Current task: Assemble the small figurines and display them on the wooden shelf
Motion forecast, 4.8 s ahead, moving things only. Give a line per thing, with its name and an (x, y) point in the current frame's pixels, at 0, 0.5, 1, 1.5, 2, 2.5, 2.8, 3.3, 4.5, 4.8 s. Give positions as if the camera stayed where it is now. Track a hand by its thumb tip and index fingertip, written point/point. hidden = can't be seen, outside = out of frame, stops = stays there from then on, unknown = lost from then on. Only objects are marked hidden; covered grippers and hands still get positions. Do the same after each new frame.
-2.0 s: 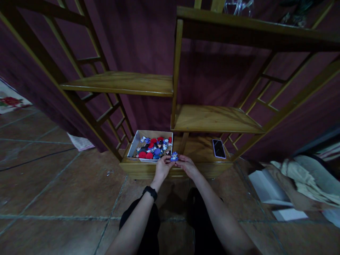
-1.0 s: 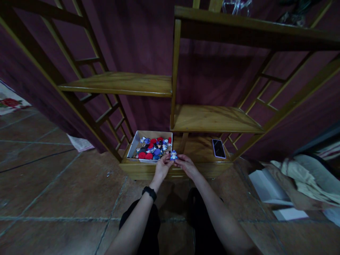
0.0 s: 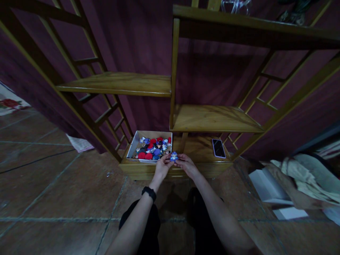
purple and white figurine on a round base: (174, 156) (174, 157) (175, 158) (175, 158) (175, 158) (174, 158) (173, 158) (173, 164) (187, 169) (191, 149)
left hand: (175, 162)/(172, 155) (175, 162)/(172, 154) (175, 163)/(173, 154) (175, 163)/(173, 155) (176, 164)/(174, 155) (175, 163)/(175, 157) (175, 165)/(175, 158) (174, 169)/(174, 165) (188, 177)/(185, 169) (192, 158)/(188, 148)
right hand: (176, 161)/(177, 158) (176, 162)/(177, 157) (176, 163)/(177, 157) (176, 162)/(178, 158) (177, 163)/(177, 157) (177, 163)/(177, 157) (177, 164)/(177, 159) (176, 170)/(177, 165) (188, 175)/(188, 170) (192, 155)/(192, 149)

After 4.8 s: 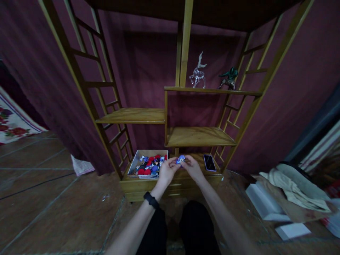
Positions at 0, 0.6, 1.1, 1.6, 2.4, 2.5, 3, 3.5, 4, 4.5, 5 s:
purple and white figurine on a round base: (181, 159) (190, 140) stops
light blue round base: hidden hidden hidden hidden hidden hidden hidden hidden (155, 156) (146, 157) (145, 157)
left hand: (181, 165)/(179, 158) (189, 145)/(187, 140) (186, 166)/(190, 163) (172, 172)/(175, 169) (128, 164)/(125, 162) (126, 164)/(123, 162) (126, 163)/(123, 161) (129, 163)/(125, 160) (140, 159)/(139, 157) (144, 157)/(144, 156) (142, 159)/(145, 157)
right hand: (181, 163)/(181, 159) (190, 142)/(191, 139) (191, 138)/(191, 137) (191, 139)/(192, 138) (158, 167)/(154, 166) (159, 165)/(156, 164) (158, 168)/(151, 166) (158, 166)/(155, 162) (157, 157)/(158, 157) (152, 159)/(149, 159) (155, 171)/(156, 165)

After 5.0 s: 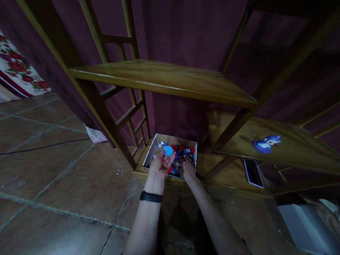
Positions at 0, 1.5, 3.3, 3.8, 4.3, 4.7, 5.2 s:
light blue round base: (168, 150) (179, 153) hidden (180, 159) (180, 161) (183, 162) (182, 163)
left hand: (164, 151)/(168, 149) (179, 153)/(179, 154) unknown
right hand: (178, 168)/(180, 158) (187, 153)/(186, 150) (184, 156)/(187, 152) (184, 158)/(185, 154) (184, 159)/(184, 153) (186, 158)/(184, 153) (184, 160)/(183, 155)

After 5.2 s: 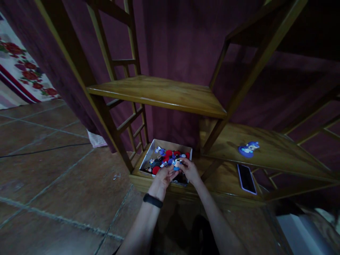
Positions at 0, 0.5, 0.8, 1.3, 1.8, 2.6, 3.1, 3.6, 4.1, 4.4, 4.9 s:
left hand: (174, 166)/(175, 166) (175, 161)/(174, 161) (178, 160)/(177, 159) (177, 161)/(175, 163) (178, 161)/(175, 162) (180, 163)/(180, 162) (180, 163)/(178, 162) (179, 164)/(178, 163) (177, 162)/(175, 160) stops
right hand: (178, 165)/(177, 160) (181, 161)/(179, 159) (182, 160)/(179, 159) (180, 161)/(178, 161) (182, 160)/(180, 160) stops

